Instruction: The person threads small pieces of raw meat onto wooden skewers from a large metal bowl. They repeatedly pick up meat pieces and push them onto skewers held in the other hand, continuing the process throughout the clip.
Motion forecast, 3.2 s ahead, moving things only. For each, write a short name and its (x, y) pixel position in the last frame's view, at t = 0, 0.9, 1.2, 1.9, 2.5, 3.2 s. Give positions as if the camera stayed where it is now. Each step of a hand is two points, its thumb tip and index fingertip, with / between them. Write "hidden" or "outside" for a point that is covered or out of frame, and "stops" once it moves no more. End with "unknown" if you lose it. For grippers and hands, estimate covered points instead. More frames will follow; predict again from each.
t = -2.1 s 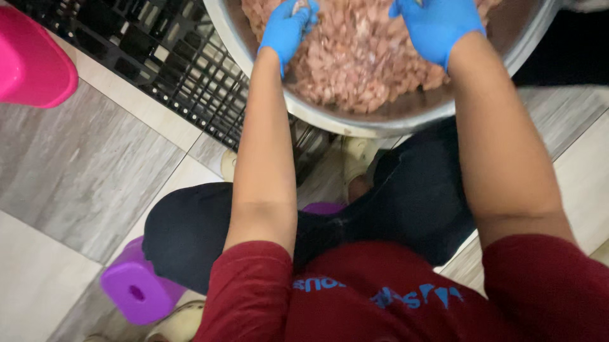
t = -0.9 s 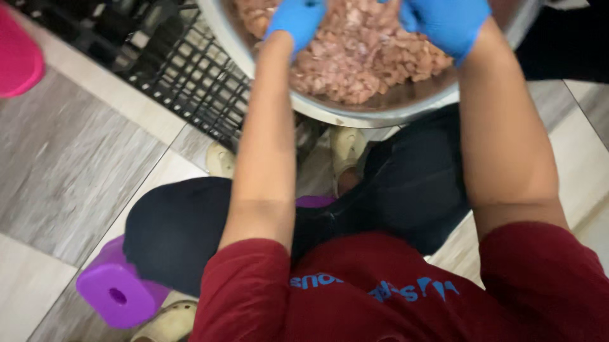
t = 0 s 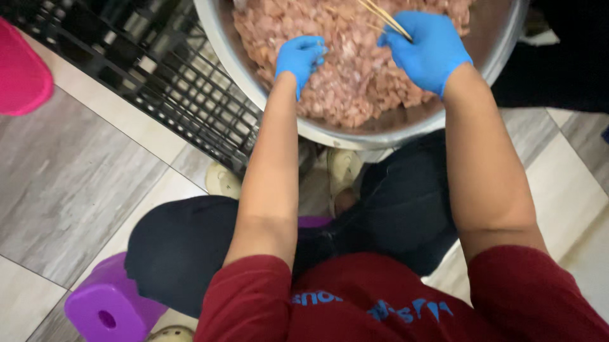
bunch of wooden skewers: (388, 19) (364, 15) (360, 13) (359, 18) (356, 19) (363, 9)
wooden skewer with meat: (360, 22) (333, 8) (330, 8) (329, 11) (331, 14) (335, 1)
left hand: (327, 49)/(329, 41) outside outside outside outside outside
right hand: (390, 39)/(384, 43) (367, 33)/(364, 36) (358, 31)/(357, 33) (357, 33)/(357, 39) (351, 37)/(346, 40) (353, 28)/(346, 33)

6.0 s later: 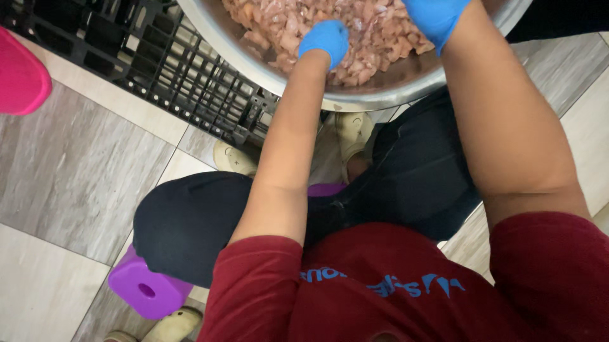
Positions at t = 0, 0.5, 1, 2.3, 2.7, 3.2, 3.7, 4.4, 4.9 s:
left hand: (346, 35)/(343, 34) (345, 55)/(346, 50) (391, 67)/(405, 53) outside outside outside outside outside outside

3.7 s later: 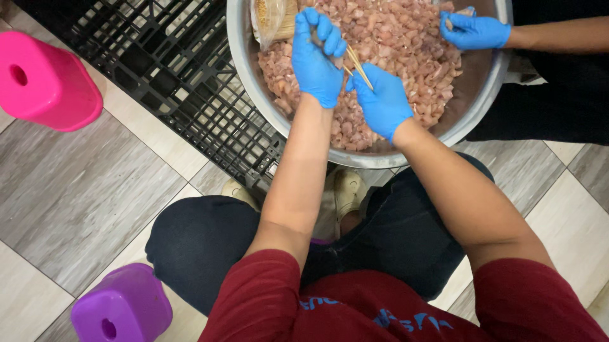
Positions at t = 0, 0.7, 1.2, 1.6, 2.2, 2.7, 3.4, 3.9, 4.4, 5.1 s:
bunch of wooden skewers: (361, 69) (370, 71) (367, 70) (381, 57) (401, 40) (417, 26) (391, 67) (383, 49) (390, 52) (398, 56)
wooden skewer with meat: hidden hidden hidden hidden hidden (401, 27) (372, 72) (366, 58) (372, 58) (381, 59)
small raw meat piece: hidden hidden hidden hidden hidden (353, 90) (323, 72) (333, 42) hidden hidden
left hand: (296, 19)/(312, 23) (313, 21)/(323, 28) (324, 22)/(331, 29) (306, 22)/(327, 33) (362, 131)/(359, 126) (363, 87)/(367, 77) (325, 58)/(329, 45) (332, 42)/(335, 34) (333, 89)/(329, 86) (349, 85)/(352, 74)
right hand: (355, 78)/(351, 89) (356, 82)/(351, 95) (356, 84)/(353, 94) (368, 77)/(360, 89) outside (411, 48)/(413, 52) (390, 83)/(383, 84) (386, 70)/(380, 74) (389, 76)/(383, 81) (399, 71)/(393, 71)

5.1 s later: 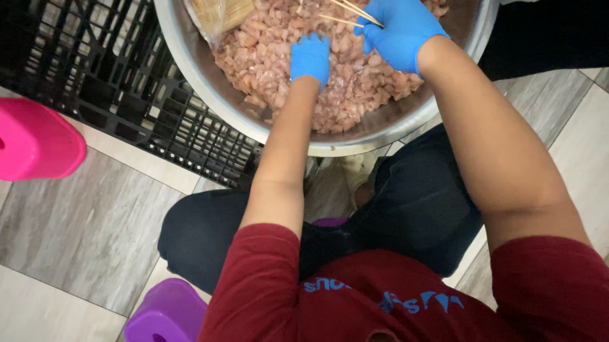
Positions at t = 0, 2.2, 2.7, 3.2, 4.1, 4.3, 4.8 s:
bunch of wooden skewers: (362, 12) hidden hidden (338, 25) (338, 29) (337, 32) (335, 44)
wooden skewer with meat: (343, 21) hidden hidden (317, 30) (313, 40) (313, 43) (312, 57)
handful of raw meat pieces: hidden (416, 87) (350, 42) (262, 48) (263, 32) (265, 33) (275, 45)
left hand: (322, 52)/(323, 37) (425, 93)/(418, 82) (345, 18)/(357, 19) (255, 42)/(256, 33) (268, 43)/(262, 27) (271, 47)/(267, 25) (283, 59)/(280, 42)

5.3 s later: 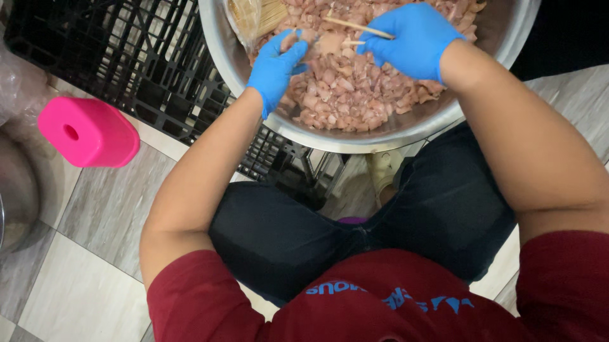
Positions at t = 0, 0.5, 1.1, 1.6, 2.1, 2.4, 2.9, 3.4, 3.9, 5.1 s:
bunch of wooden skewers: (364, 28) (366, 25) (370, 30) (366, 41) (358, 32) (359, 28) (364, 21) (356, 26) (359, 38) hidden
handful of raw meat pieces: (309, 41) (310, 37) (314, 46) (315, 51) (313, 46) (312, 42) (310, 36) (318, 45) (339, 47) hidden
left hand: (301, 45)/(299, 33) (301, 44)/(305, 33) (311, 58)/(310, 43) (317, 63)/(318, 48) (315, 55)/(316, 36) (315, 51)/(314, 31) (304, 37)/(310, 22) (305, 41)/(319, 36) (289, 32)/(312, 29) (322, 84)/(328, 83)
right hand: (369, 46)/(364, 46) (374, 42)/(370, 36) (379, 46)/(376, 42) (374, 55)/(372, 49) (361, 53)/(354, 52) (360, 51)/(354, 51) (363, 47)/(353, 48) (354, 53)/(349, 54) (368, 52)/(365, 46) unknown

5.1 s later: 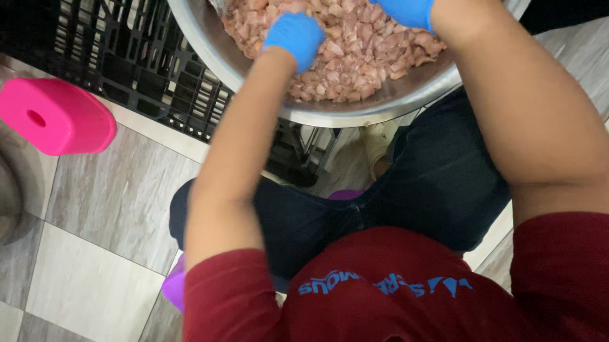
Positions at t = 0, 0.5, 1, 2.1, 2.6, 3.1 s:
left hand: (307, 47)/(314, 45) (356, 44)/(357, 45) outside outside outside outside

